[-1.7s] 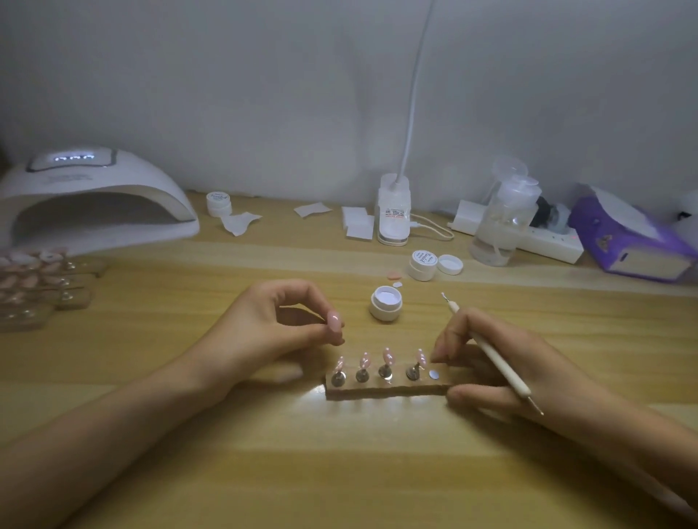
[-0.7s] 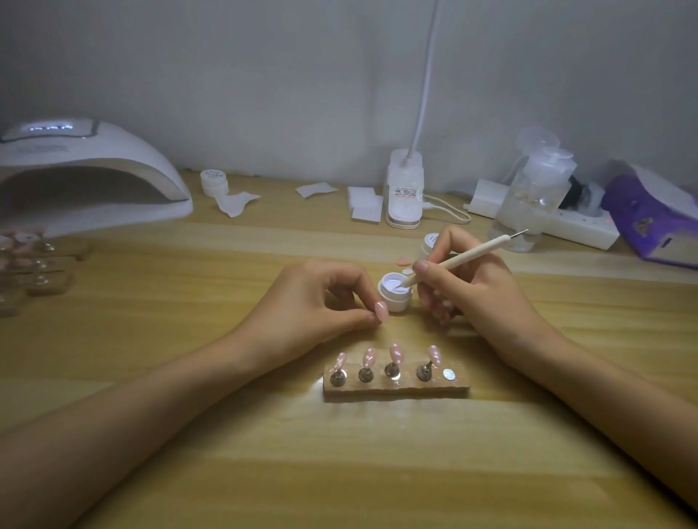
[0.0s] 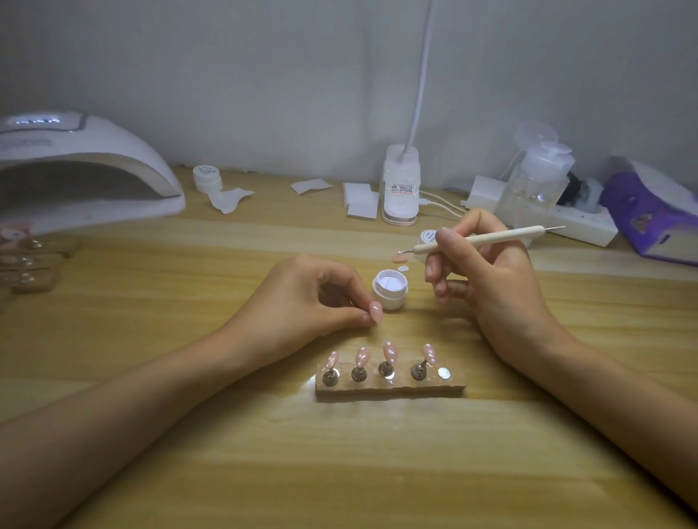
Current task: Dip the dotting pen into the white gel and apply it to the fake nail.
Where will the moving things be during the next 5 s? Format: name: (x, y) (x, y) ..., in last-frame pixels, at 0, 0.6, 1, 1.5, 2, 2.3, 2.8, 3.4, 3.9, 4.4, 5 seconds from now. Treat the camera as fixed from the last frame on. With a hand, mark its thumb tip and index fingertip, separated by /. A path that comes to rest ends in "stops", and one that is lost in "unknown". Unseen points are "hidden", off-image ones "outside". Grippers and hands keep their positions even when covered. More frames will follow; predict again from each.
white dotting pen: (480, 239) (478, 246) (457, 271) (451, 274) (451, 274) (451, 274) (457, 272) (477, 261) (454, 263) (488, 254) (483, 253)
right hand: (439, 229)/(454, 245) (433, 235)/(451, 255) (407, 271)/(428, 284) (405, 275)/(421, 289) (404, 277)/(419, 289) (405, 279)/(419, 289) (408, 272)/(423, 286) (424, 250)/(438, 268) (405, 261)/(425, 277) (434, 236)/(446, 251) (434, 240)/(441, 254)

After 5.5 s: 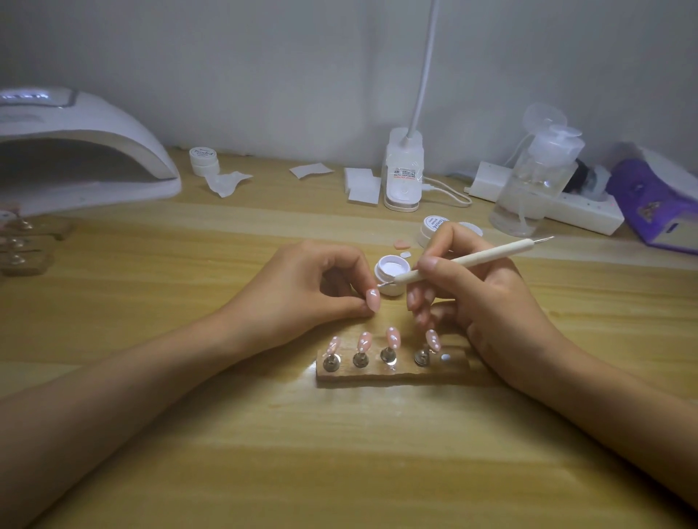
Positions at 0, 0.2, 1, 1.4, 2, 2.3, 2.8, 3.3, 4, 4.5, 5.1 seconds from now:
right hand: (415, 260)/(432, 275) (411, 264)/(426, 279) (405, 266)/(419, 277) (411, 258)/(428, 275) (416, 251)/(432, 270) (408, 269)/(424, 282) (406, 272)/(421, 283) (403, 274)/(420, 285) (412, 262)/(431, 275) (402, 280)/(424, 291) (404, 279)/(422, 289)

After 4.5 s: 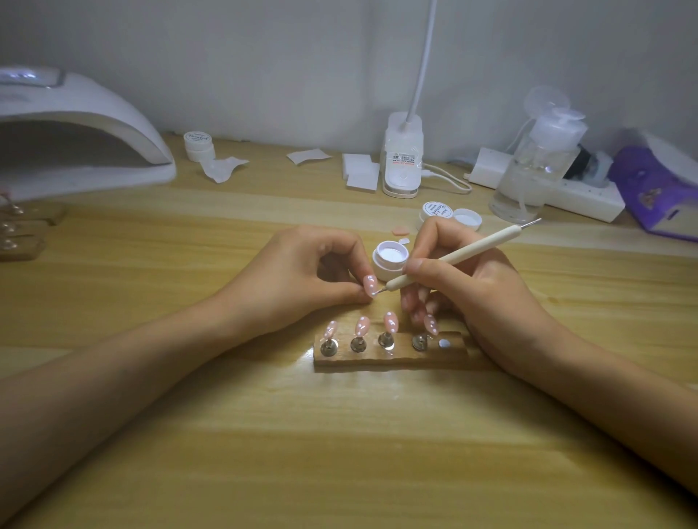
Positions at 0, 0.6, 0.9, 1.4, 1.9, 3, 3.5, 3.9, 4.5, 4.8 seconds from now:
white dotting pen: (456, 256) (456, 256) (467, 250) (458, 251) (458, 252) (459, 252) (461, 251) (469, 246) (458, 250) (458, 249)
right hand: (401, 265)/(422, 275) (402, 264)/(421, 273) (409, 253)/(429, 264) (403, 256)/(420, 268) (403, 259)/(420, 269) (403, 258)/(418, 269) (405, 253)/(423, 266) (414, 241)/(432, 255) (404, 251)/(418, 264) (403, 252)/(417, 264)

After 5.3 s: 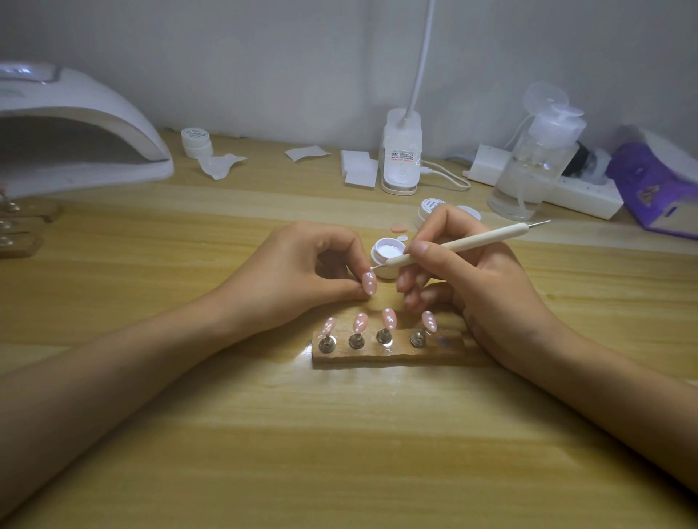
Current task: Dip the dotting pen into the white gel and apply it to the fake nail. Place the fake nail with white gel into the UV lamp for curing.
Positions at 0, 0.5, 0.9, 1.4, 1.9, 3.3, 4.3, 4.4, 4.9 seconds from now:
white dotting pen: (459, 244) (468, 240) (523, 218) (476, 250) (441, 254) (523, 318) (314, 183) (313, 185) (321, 207)
pink dotted fake nail on metal stand: (369, 284) (369, 284) (368, 282) (371, 273) (376, 259) (454, 325) stops
left hand: (374, 295)/(370, 289) (373, 295)/(368, 289) (373, 294)/(368, 289) (382, 284)/(373, 275) (380, 279)/(366, 268) (351, 204)/(368, 256) (323, 182)/(339, 204) (321, 183)/(335, 207) (329, 200)/(332, 225)
right hand: (408, 246)/(419, 259) (416, 234)/(431, 250) (460, 203)/(473, 202) (413, 247)/(412, 250) (373, 276)/(379, 268) (453, 343)/(457, 329) (420, 219)/(301, 97) (477, 233)/(382, 134) (442, 357)/(440, 326)

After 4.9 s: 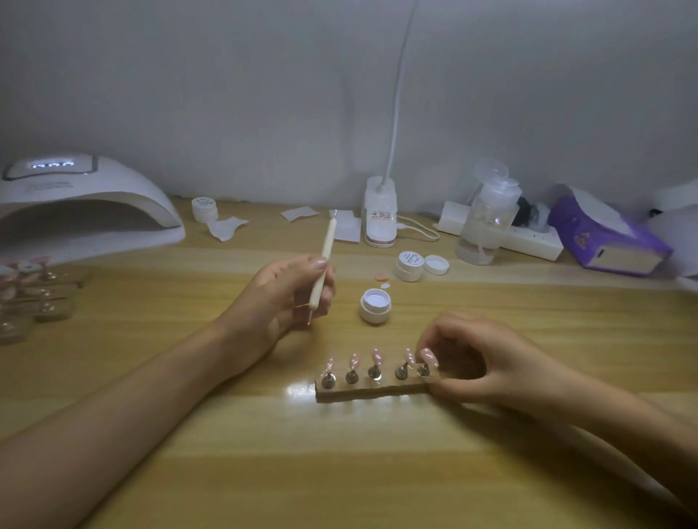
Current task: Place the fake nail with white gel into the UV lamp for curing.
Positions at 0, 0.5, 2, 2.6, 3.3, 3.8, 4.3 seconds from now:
white dotting pen: (322, 268) (468, 325) (602, 296) (601, 299) (600, 297) (598, 298) (597, 288)
pink dotted fake nail on metal stand: (429, 358) outside hidden hidden hidden hidden hidden
wooden holder with dotted pink nails: (378, 383) (643, 342) hidden hidden outside outside hidden
left hand: (328, 263)/(331, 283) (493, 325)/(467, 347) (604, 300)/(597, 315) (605, 301)/(598, 315) (600, 299)/(597, 315) (600, 298)/(599, 314) (600, 287)/(600, 304)
right hand: (424, 386)/(420, 360) (686, 383)/(697, 358) outside outside outside outside outside

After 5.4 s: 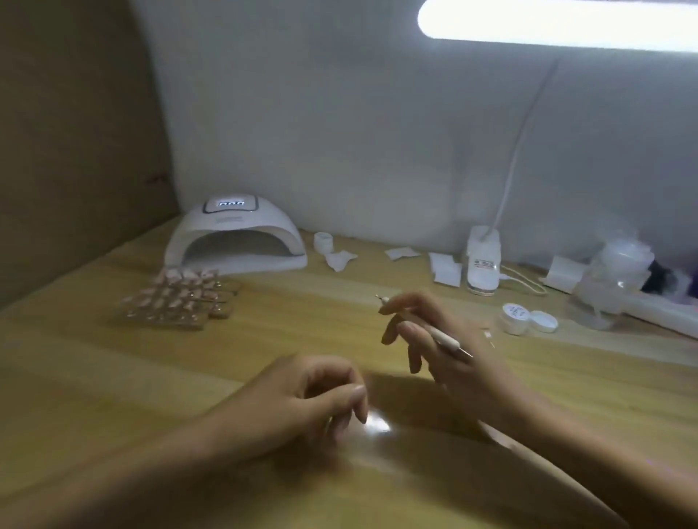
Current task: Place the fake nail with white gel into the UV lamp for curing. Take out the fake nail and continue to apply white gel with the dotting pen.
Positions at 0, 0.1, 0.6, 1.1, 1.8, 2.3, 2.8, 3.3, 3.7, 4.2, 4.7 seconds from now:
white dotting pen: (425, 327) (384, 327) (265, 326) (246, 329) (516, 423) (579, 395) (604, 393) (577, 335) (585, 377) (553, 322) (538, 331)
wooden holder with plain pink nails: (165, 320) (165, 320) (165, 320) (169, 324) (420, 413) (485, 391) (486, 408) stops
plain pink fake nail on metal stand: hidden hidden (127, 302) (134, 305) (391, 385) (453, 367) (448, 381) (450, 378) (442, 386) (454, 345) (466, 358)
left hand: (364, 384)/(360, 413) (303, 374)/(299, 394) (116, 341)/(96, 334) (124, 334)/(124, 320) (372, 412)/(369, 380) (447, 394)/(441, 361) (448, 390)/(443, 389) (445, 383)/(448, 380) (434, 391)/(439, 393) (456, 350)/(454, 348) (458, 367)/(462, 364)
right hand: (392, 324)/(385, 320) (349, 325)/(351, 333) (236, 333)/(226, 326) (213, 336)/(213, 313) (472, 441)/(466, 403) (537, 417)/(530, 390) (551, 396)/(539, 379) (533, 318)/(508, 313) (545, 363)/(513, 347) (520, 313)/(529, 330) (502, 324)/(518, 342)

